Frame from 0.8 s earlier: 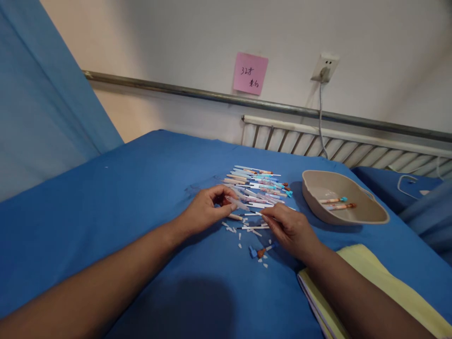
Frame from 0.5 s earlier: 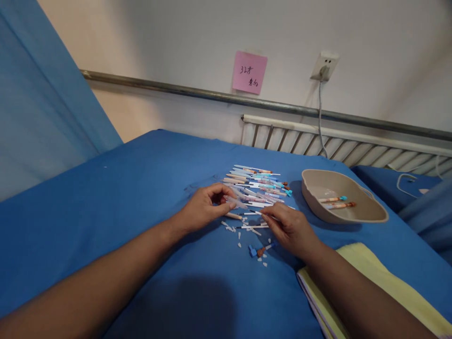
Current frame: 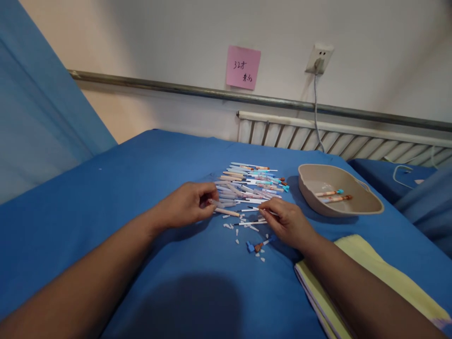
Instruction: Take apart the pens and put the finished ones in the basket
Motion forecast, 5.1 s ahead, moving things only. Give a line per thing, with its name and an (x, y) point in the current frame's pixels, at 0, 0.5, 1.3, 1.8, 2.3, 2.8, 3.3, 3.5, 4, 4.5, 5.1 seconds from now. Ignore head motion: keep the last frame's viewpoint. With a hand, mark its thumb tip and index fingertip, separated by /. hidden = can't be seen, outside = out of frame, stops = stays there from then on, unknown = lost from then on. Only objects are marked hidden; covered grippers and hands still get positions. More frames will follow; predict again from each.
translucent pinkish pen barrel: (223, 204) (228, 203) (228, 216) (226, 217) (228, 217) (228, 220) (231, 224) (232, 224) (231, 217) (228, 203) (229, 194)
thin white pen refill: (251, 210) (252, 211) (250, 216) (250, 217) (251, 218) (249, 220) (250, 223) (252, 223) (252, 224) (249, 211) (250, 210)
left hand: (213, 210)/(215, 211) (214, 223)/(219, 224) (233, 221)/(235, 221) (230, 222)/(235, 221) (230, 223)/(235, 220) (231, 225)/(237, 222) (233, 228)/(239, 236) (233, 227)/(237, 236) (233, 223)/(230, 232) (231, 202)/(228, 204) (226, 192)/(223, 191)
right hand: (263, 213)/(259, 212) (262, 214)/(258, 214) (259, 220)/(253, 220) (260, 221)/(253, 221) (261, 221)/(254, 221) (259, 223)/(252, 223) (258, 224)/(254, 226) (259, 222)/(256, 226) (260, 222)/(258, 227) (259, 213)/(258, 218) (259, 212)/(260, 218)

